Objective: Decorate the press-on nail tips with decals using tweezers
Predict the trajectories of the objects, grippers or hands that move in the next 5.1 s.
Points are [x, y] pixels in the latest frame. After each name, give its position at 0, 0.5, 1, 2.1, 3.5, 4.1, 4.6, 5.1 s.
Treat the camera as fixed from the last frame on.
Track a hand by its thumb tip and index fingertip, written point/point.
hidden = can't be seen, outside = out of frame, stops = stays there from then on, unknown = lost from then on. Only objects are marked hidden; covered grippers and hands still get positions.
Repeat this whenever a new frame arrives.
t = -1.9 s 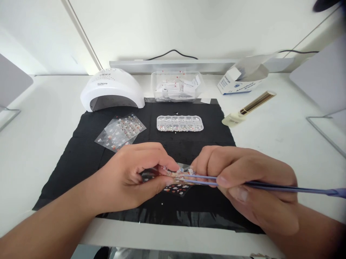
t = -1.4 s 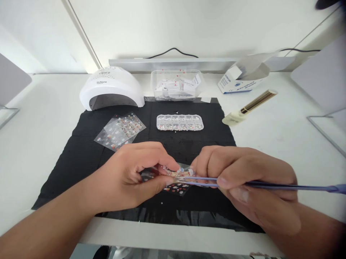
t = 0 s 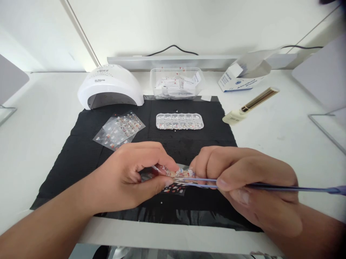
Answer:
blue tweezers: [262, 186] [261, 185] [260, 188] [249, 195] [252, 192] [250, 192] [252, 190] [249, 188]
clear sheet of white and red decals: [174, 181] [171, 185] [169, 185] [169, 191] [169, 186] stops
left hand: [168, 176]/[176, 176] [173, 180]/[179, 180] [171, 176]/[177, 175] [175, 179]/[179, 179] [169, 172]/[175, 172] stops
right hand: [232, 192]/[221, 207] [232, 193]/[223, 201] [234, 192]/[221, 200] [229, 204]/[225, 213] [222, 197]/[217, 208] [230, 200]/[218, 208] [218, 185]/[210, 198] [231, 197]/[217, 207]

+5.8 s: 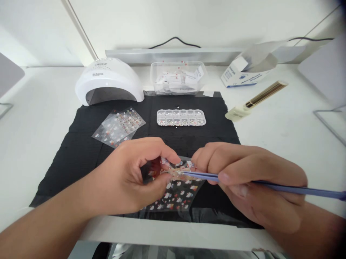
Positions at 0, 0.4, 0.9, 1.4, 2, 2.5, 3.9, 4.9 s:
blue tweezers: [262, 185] [266, 181] [256, 171] [282, 194] [239, 178] [244, 165] [238, 175] [238, 175]
clear sheet of white and red decals: [174, 184] [171, 169] [145, 125] [148, 125] stops
tiny red decal: hidden hidden [168, 157] [181, 169] [171, 169] [178, 160] [169, 169] [170, 169]
left hand: [169, 174]/[179, 169] [162, 164]/[173, 154] [141, 123]/[142, 102] [161, 180]/[165, 160] [167, 180]/[168, 171] stops
right hand: [230, 183]/[218, 192] [237, 179]/[224, 185] [208, 162]/[204, 164] [245, 176]/[243, 182] [209, 171]/[203, 178] [222, 160]/[216, 165] [207, 171]/[203, 178] [207, 169]/[203, 177]

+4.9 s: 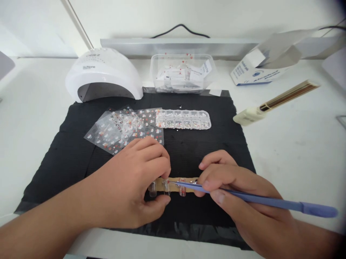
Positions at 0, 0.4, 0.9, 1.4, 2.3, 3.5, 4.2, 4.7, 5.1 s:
blue tweezers: [249, 198] [250, 198] [253, 197] [260, 176] [257, 176] [260, 175] stops
left hand: [164, 189]/[162, 184] [160, 189]/[163, 187] [165, 188]/[164, 195] [166, 189]/[170, 195] [164, 187]/[163, 194] [165, 194]/[165, 186] [164, 192]/[163, 189] [166, 190]/[168, 191] [166, 191]/[172, 193]
right hand: [210, 184]/[205, 195] [211, 184]/[206, 196] [211, 185]/[207, 195] [230, 167]/[227, 173] [224, 167]/[222, 173] [228, 166]/[226, 170] stops

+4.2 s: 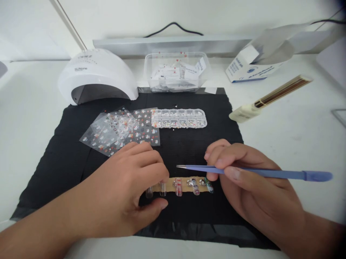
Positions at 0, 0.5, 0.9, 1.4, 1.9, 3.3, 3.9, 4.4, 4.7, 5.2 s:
blue tweezers: [253, 172] [253, 172] [253, 172] [253, 172] [253, 170] [254, 170] [259, 168] [266, 151] [259, 148] [239, 146]
left hand: [161, 193]/[159, 190] [163, 190]/[164, 192] [162, 192]/[168, 194] [160, 190]/[161, 190] [164, 192]/[157, 202] [162, 192]/[168, 186] [165, 184]/[180, 178] [154, 187]/[164, 147] [130, 123]/[122, 110] [129, 128]/[124, 116]
right hand: [222, 164]/[221, 170] [220, 165]/[221, 169] [221, 165]/[221, 169] [223, 164]/[221, 168] [222, 162]/[221, 166] [222, 163]/[221, 167] [234, 161]/[231, 163] [233, 145]/[238, 145] [228, 139]/[230, 140] [214, 131]/[207, 131]

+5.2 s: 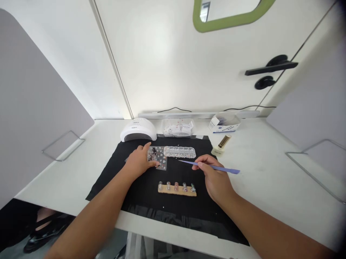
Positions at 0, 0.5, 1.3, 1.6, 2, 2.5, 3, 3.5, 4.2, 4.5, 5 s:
blue tweezers: [210, 166] [216, 165] [234, 165] [239, 184] [222, 179] [228, 181] [223, 180] [223, 181] [221, 183] [219, 181] [217, 181]
clear sheet of white and red decals: [156, 158] [159, 162] [171, 152] [184, 172] [186, 181] [191, 182] [189, 181] [194, 190] [192, 189] [192, 190] [192, 193]
left hand: [152, 155]/[150, 148] [157, 155]/[155, 148] [165, 149]/[161, 149] [173, 168]/[172, 164] [178, 178]/[184, 162] [179, 176]/[187, 164] [180, 178]/[185, 173] [180, 181]/[187, 180] [180, 180]/[186, 181] [181, 180]/[184, 183] [180, 181]/[183, 185]
right hand: [196, 158]/[194, 158] [201, 155]/[198, 150] [227, 164]/[222, 168] [227, 187]/[220, 189] [214, 182]/[207, 180] [218, 185]/[209, 177] [215, 185]/[206, 178] [215, 185]/[206, 180] [211, 187]/[203, 182] stops

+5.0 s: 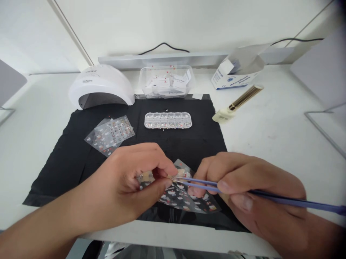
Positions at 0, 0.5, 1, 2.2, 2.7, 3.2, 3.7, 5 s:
blue tweezers: [258, 195] [256, 197] [258, 195] [238, 201] [218, 186] [212, 189] [200, 187] [201, 185]
clear sheet of white and red decals: [185, 190] [185, 191] [183, 192] [139, 121] [139, 125] stops
small white and orange decal: hidden hidden [170, 178] [157, 187] [151, 180] stops
left hand: [166, 175]/[171, 185] [167, 177]/[174, 183] [169, 180]/[177, 180] [127, 116]/[124, 96] [138, 171]/[147, 158] [151, 187]/[154, 168] [150, 180]/[151, 175] [150, 177]/[150, 176]
right hand: [232, 198]/[219, 196] [232, 196]/[217, 198] [235, 194]/[224, 193] [207, 187]/[198, 196] [191, 175]/[183, 186] [191, 182]/[178, 188] [189, 179]/[176, 185] [191, 180]/[177, 184]

